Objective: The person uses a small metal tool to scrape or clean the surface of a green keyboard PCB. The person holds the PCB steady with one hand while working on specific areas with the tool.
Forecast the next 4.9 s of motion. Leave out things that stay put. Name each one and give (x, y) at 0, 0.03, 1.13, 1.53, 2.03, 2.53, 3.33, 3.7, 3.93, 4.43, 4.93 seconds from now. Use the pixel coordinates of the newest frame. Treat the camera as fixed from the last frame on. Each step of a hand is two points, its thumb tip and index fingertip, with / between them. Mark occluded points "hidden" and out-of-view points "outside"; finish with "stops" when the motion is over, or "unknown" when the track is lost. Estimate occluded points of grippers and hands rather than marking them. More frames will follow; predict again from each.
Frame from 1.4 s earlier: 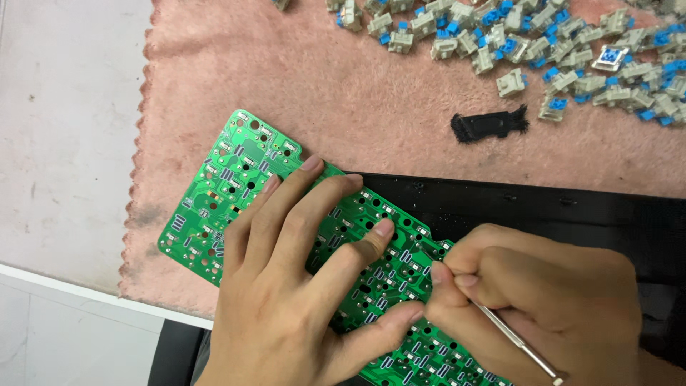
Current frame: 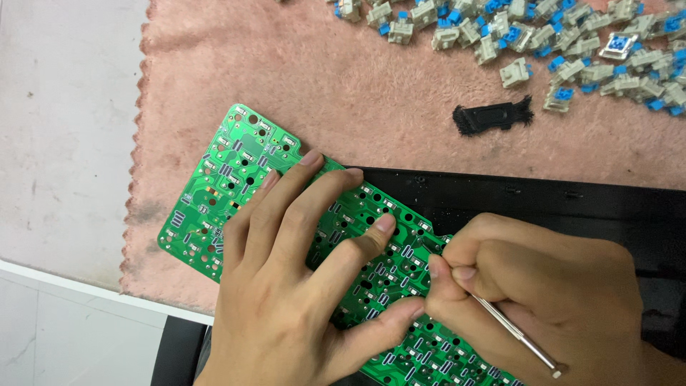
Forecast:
green keyboard PCB: (384, 295) (383, 296) (385, 296) (386, 295) (386, 295) (387, 295) (378, 330) (373, 327) (370, 329) (377, 329) (387, 325)
small metal screwdriver: (488, 307) (487, 307) (495, 305) (494, 301) (497, 304) (508, 307) (597, 104) (488, 292) (536, 283) (590, 239) outside
small black fabric strip: (492, 116) (492, 116) (492, 116) (492, 116) (492, 116) (492, 116) (502, 121) (420, 278) (463, 251) (508, 196) (508, 129)
left hand: (425, 295)/(386, 236) (425, 296)/(385, 236) (421, 297)/(385, 236) (423, 296)/(387, 234) (424, 298)/(387, 234) (426, 302)/(386, 236) (417, 343)/(378, 259) (408, 345)/(381, 262) (408, 352)/(380, 261) (411, 346)/(381, 258) (422, 331)/(425, 266)
right hand: (437, 261)/(508, 302) (436, 261)/(510, 304) (436, 264)/(501, 295) (435, 259)/(509, 298) (436, 264)/(519, 303) (442, 266)/(523, 308) (500, 134)/(571, 161) (421, 287)/(484, 337) (448, 279)/(524, 340) (488, 226)/(579, 307) (606, 239)/(658, 276)

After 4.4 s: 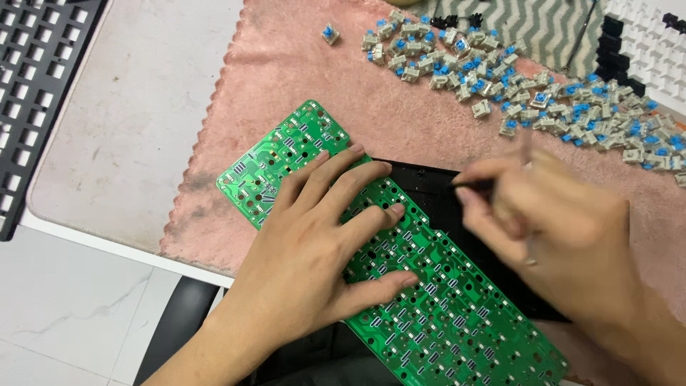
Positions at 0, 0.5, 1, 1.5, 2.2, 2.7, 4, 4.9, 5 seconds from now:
green keyboard PCB: (391, 271) (401, 264) (404, 251) (405, 252) (407, 249) (406, 250) (406, 257) (418, 263) (418, 261)
small metal screwdriver: (528, 196) (603, 198) (549, 265) (493, 264) (488, 252) (488, 250) (498, 239) (498, 225) (502, 229)
small black fabric strip: (478, 184) (474, 145) stops
left hand: (417, 281)/(395, 219) (426, 268)/(427, 223) (428, 258)/(411, 228) (429, 253)/(408, 232) (431, 255)/(412, 231) (430, 256)/(413, 231) (433, 256)/(412, 227) (423, 250)/(406, 227) (425, 251)/(408, 228)
right hand: (468, 197)/(526, 238) (538, 206)/(570, 233) (494, 258)/(498, 249) (449, 241)/(489, 261) (450, 228)/(505, 257) (447, 226)/(503, 255) (458, 219)/(500, 249) (457, 214)/(505, 232) (460, 216)/(512, 233)

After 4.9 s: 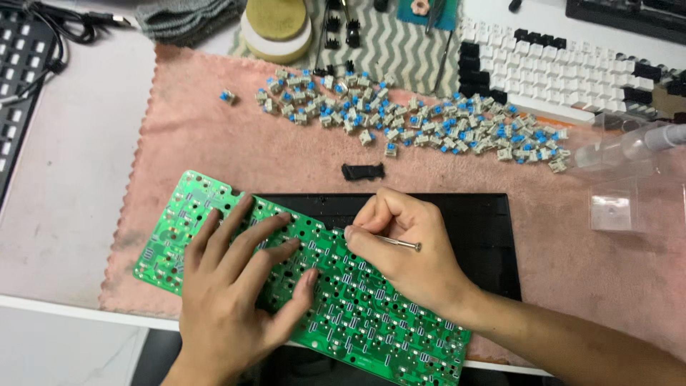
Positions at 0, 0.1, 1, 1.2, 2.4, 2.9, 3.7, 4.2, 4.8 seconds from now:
small metal screwdriver: (377, 237) (378, 240) (369, 254) (367, 254) (372, 252) stops
left hand: (313, 269)/(296, 251) (314, 270)/(296, 252) (333, 283)/(298, 251) (335, 284)/(298, 250) (336, 277)/(294, 247) (336, 277)/(295, 247) (337, 278)/(295, 244) (337, 278)/(296, 246) (337, 285)/(296, 248)
right hand: (345, 232)/(381, 242) (347, 234)/(384, 243) (340, 244)/(373, 260) (338, 244)/(371, 260) (344, 242)/(387, 257) (343, 242)/(388, 255) (344, 241)/(389, 258) (345, 240)/(389, 258) (343, 242)/(383, 261)

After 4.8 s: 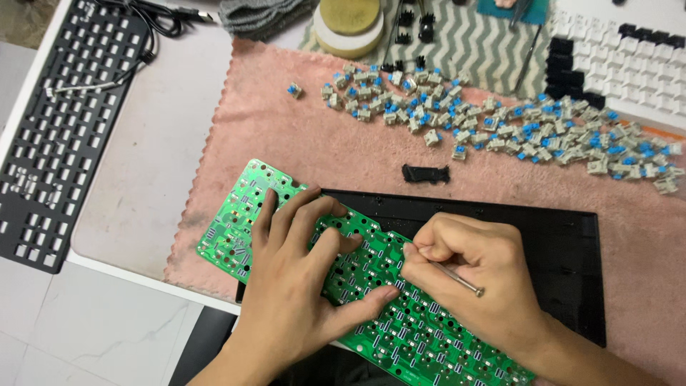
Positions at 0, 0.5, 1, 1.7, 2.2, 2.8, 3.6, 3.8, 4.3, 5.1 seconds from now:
small metal screwdriver: (438, 265) (427, 271) (424, 269) (424, 269) (428, 270) (429, 270) (429, 265) stops
left hand: (394, 293)/(354, 249) (393, 288)/(352, 250) (393, 282)/(350, 251) (390, 280)/(353, 246) (391, 280)/(353, 247) (389, 278)/(350, 247) (387, 278)/(347, 247) (389, 280)/(353, 245) stops
right hand: (404, 249)/(448, 275) (391, 248)/(439, 282) (391, 249)/(432, 279) (393, 247)/(437, 271) (396, 251)/(439, 275) (393, 249)/(437, 273) (393, 248)/(437, 273) (394, 249)/(433, 273) (394, 249)/(434, 268) (392, 248)/(439, 271)

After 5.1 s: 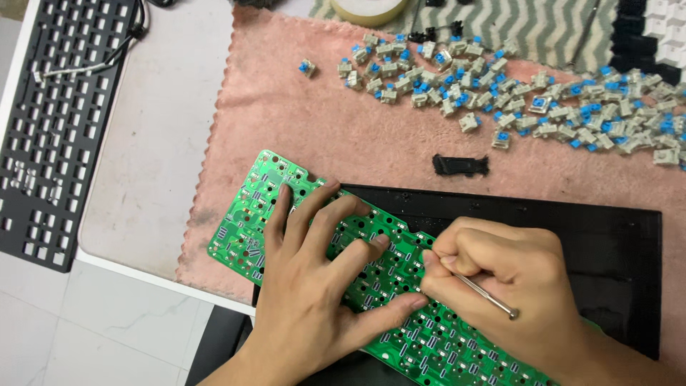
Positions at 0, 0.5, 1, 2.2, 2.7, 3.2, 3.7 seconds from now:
green keyboard PCB: (384, 293) (376, 287) (379, 285) (375, 287) (378, 301) (380, 312) (389, 325)
left hand: (426, 298)/(380, 254) (420, 294)/(376, 253) (419, 290)/(376, 253) (423, 295)/(379, 251) (425, 309)/(392, 250) (434, 330)/(401, 266) (490, 328)/(393, 196)
right hand: (425, 257)/(483, 289) (422, 257)/(473, 292) (423, 258)/(479, 288) (425, 261)/(483, 286) (423, 266)/(478, 296) (433, 275)/(489, 299) (441, 278)/(484, 298)

